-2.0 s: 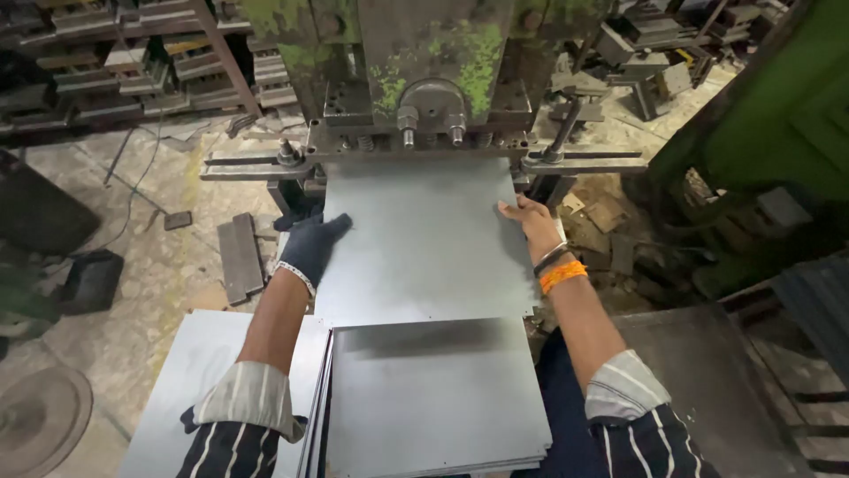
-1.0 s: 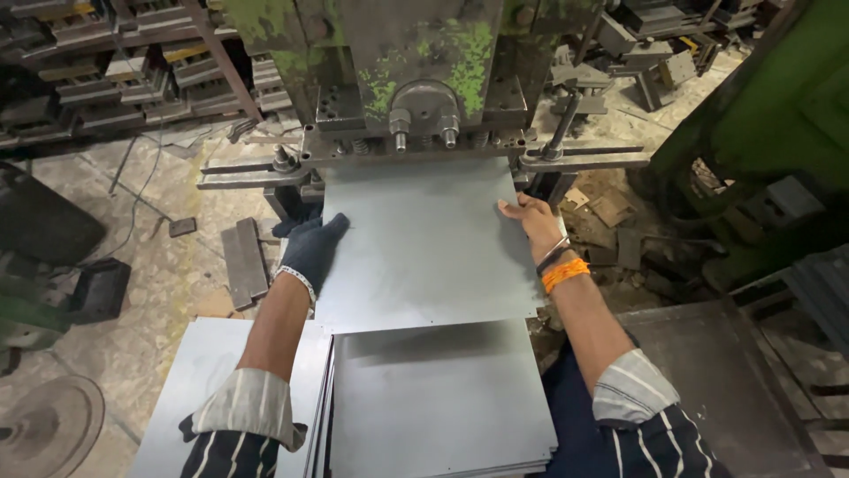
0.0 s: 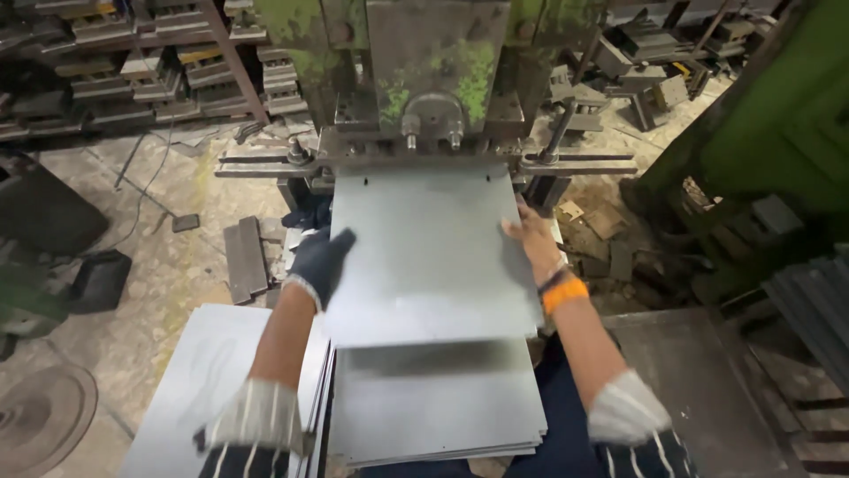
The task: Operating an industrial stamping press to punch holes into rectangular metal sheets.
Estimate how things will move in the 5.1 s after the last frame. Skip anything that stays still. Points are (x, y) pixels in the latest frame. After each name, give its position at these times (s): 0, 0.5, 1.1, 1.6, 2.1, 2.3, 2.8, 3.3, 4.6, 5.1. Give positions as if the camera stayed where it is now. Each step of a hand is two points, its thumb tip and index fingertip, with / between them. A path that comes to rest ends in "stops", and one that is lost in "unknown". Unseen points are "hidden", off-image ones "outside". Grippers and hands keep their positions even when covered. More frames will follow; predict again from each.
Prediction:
rectangular metal sheet: (430, 247) (434, 343) (433, 337) (424, 342) (429, 356) stops
rectangular metal sheet: (223, 396) (223, 396) (223, 396) (223, 396) (223, 396) (181, 425) (160, 422) (222, 376) (422, 239) (424, 235)
left hand: (360, 237)/(350, 241) (346, 350)/(335, 320) (385, 305)/(339, 282) (339, 324)/(332, 322) (211, 354)/(181, 337) (182, 377)/(113, 404) (92, 396)/(86, 418) (87, 392)/(131, 370) (341, 221)/(338, 219) (354, 220)/(343, 222)
right hand: (502, 220)/(505, 206) (510, 330)/(514, 296) (501, 315)/(516, 294) (407, 342)/(414, 307) (250, 386)/(259, 356) (251, 397)/(259, 368) (262, 410)/(290, 387) (353, 339)/(359, 334) (499, 223)/(501, 215) (500, 214)/(502, 210)

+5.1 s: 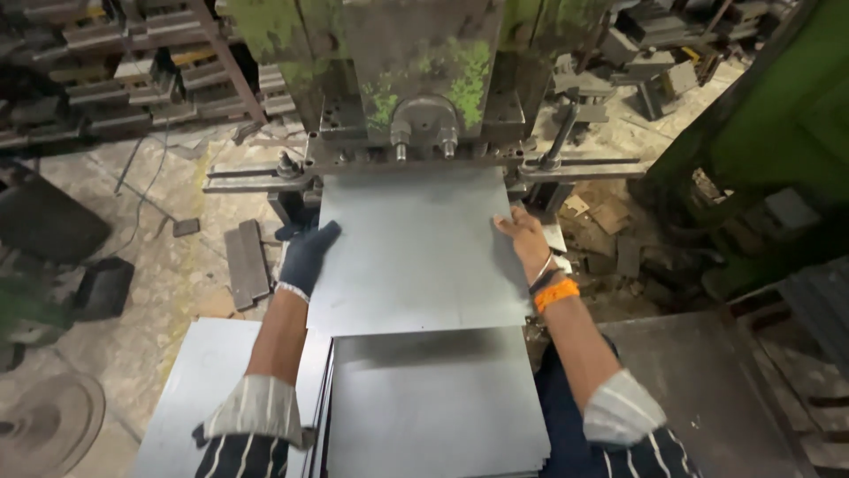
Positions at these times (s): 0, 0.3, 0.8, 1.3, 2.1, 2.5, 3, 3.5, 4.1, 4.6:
rectangular metal sheet: (418, 246) (416, 246) (416, 246) (412, 243) (416, 279) (410, 370) (404, 362) (420, 369) stops
rectangular metal sheet: (223, 401) (223, 401) (223, 401) (223, 401) (223, 401) (223, 401) (223, 401) (223, 401) (214, 441) (195, 415)
left hand: (344, 230)/(335, 231) (345, 234)/(330, 232) (336, 231)/(333, 224) (342, 223)/(324, 228) (341, 260)/(322, 250) (324, 368)/(316, 343) (343, 330)/(320, 313) (271, 353)/(269, 350) (154, 403)/(137, 424) (99, 379)/(100, 404)
right hand: (497, 219)/(499, 214) (488, 217)/(490, 211) (490, 218)/(492, 215) (493, 216)/(495, 212) (492, 260)/(496, 238) (497, 352)/(496, 320) (487, 328)/(512, 297) (298, 374)/(298, 344) (273, 399)/(282, 379) (272, 416)/(309, 384)

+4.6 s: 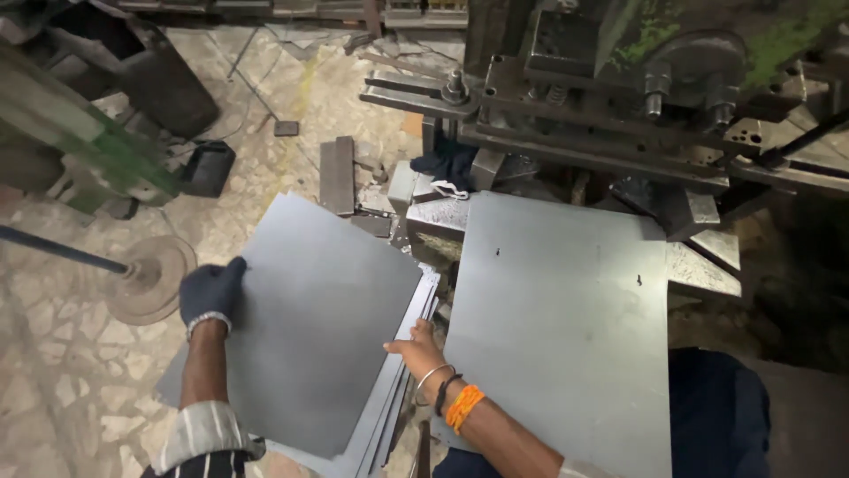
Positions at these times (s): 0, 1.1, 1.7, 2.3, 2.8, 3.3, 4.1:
rectangular metal sheet: (318, 321) (609, 264) (609, 216) (602, 212) (583, 206) (588, 202) (572, 319)
left hand: (239, 260)/(233, 283) (507, 256)/(490, 235) (527, 178)/(509, 167) (522, 176)/(503, 168) (519, 170)/(500, 167) (525, 167)/(504, 166) (494, 309)/(472, 279)
right hand: (387, 345)/(420, 322) (724, 284)/(719, 261) (720, 200)/(719, 190) (711, 200)/(710, 192) (694, 195)/(692, 189) (693, 191)/(694, 179) (679, 335)/(687, 304)

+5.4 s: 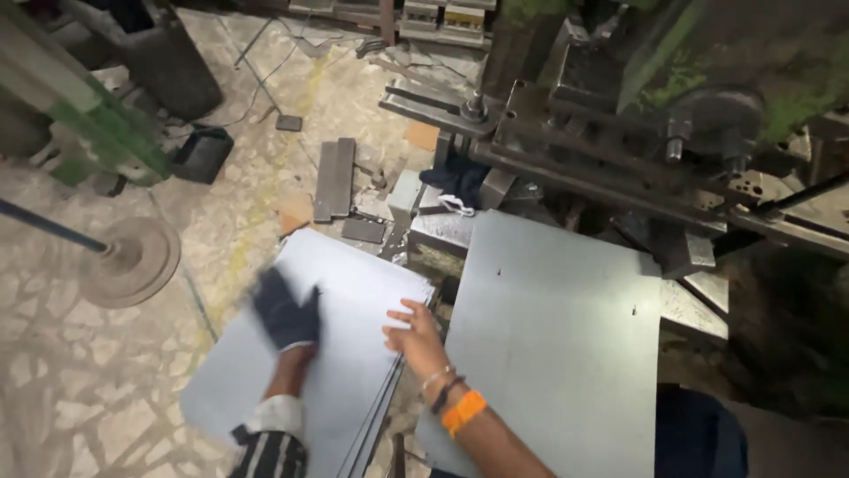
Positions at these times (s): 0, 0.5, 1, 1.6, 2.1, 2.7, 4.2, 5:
rectangular metal sheet: (312, 352) (288, 343) (331, 308) (555, 368) (605, 276) (607, 238) (599, 229) (593, 224)
left hand: (321, 280)/(275, 270) (250, 283)/(223, 303) (225, 253)/(225, 268) (456, 337)/(427, 310) (490, 246)/(486, 216) (532, 194)/(514, 183) (541, 189)/(521, 181) (550, 188)/(522, 179)
right hand: (389, 330)/(408, 301) (386, 348)/(393, 327) (405, 347)/(419, 312) (659, 408)/(659, 366) (715, 309)/(720, 287) (700, 246)/(709, 230) (696, 236)/(697, 230) (700, 235)/(703, 230)

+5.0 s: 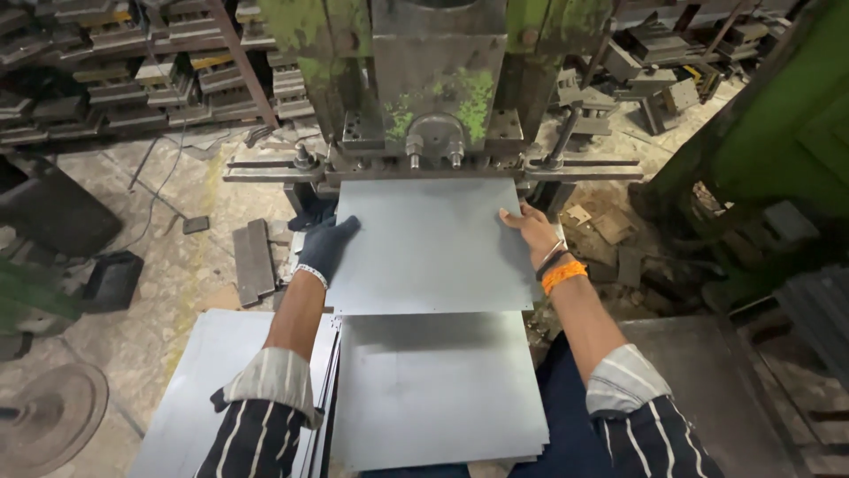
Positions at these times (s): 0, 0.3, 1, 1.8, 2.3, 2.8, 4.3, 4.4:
rectangular metal sheet: (428, 235) (431, 243) (433, 340) (425, 364) stops
rectangular metal sheet: (225, 396) (225, 396) (225, 396) (225, 396) (210, 444) (181, 443) (420, 256) (419, 245)
left hand: (368, 220)/(354, 220) (365, 231)/(351, 230) (329, 333)/(303, 311) (302, 339)/(291, 330) (193, 382)/(119, 404) (125, 412)/(89, 440) (352, 243)/(342, 235) (362, 232)/(346, 228)
right hand: (508, 214)/(513, 209) (510, 226)/(515, 216) (502, 336)/(531, 301) (358, 346)/(353, 314) (292, 385)/(280, 379) (303, 366)/(291, 357) (500, 249)/(501, 240) (496, 237)/(497, 225)

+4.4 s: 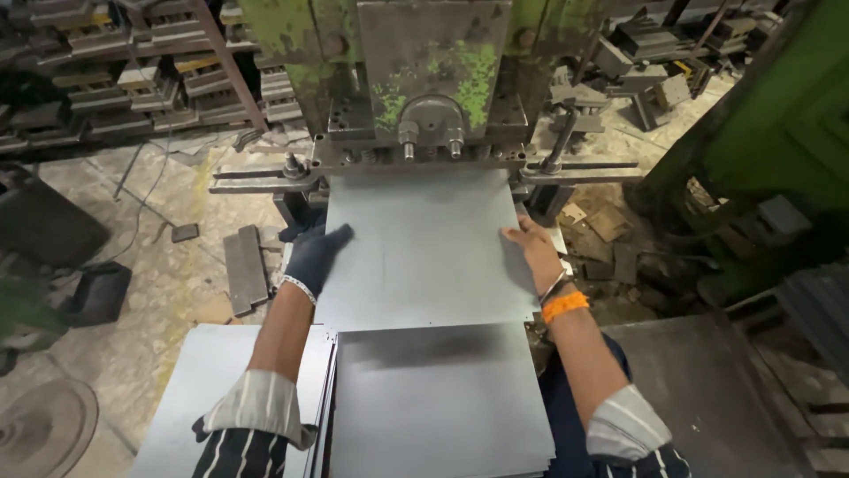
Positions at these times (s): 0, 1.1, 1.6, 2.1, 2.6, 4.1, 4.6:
rectangular metal sheet: (424, 244) (427, 245) (424, 244) (422, 243) (426, 293) (408, 350) (408, 350)
rectangular metal sheet: (223, 406) (223, 406) (223, 406) (223, 406) (223, 406) (223, 406) (221, 443)
left hand: (365, 233)/(348, 230) (354, 233)/(345, 233) (354, 228)/(345, 229) (353, 227)/(343, 228) (358, 303)/(333, 275) (286, 359)/(284, 354) (217, 378)/(155, 392)
right hand: (501, 235)/(501, 222) (498, 219)/(501, 213) (495, 217)/(499, 213) (492, 216)/(494, 209) (499, 293)/(502, 270) (295, 386)/(287, 353) (276, 412)/(274, 394)

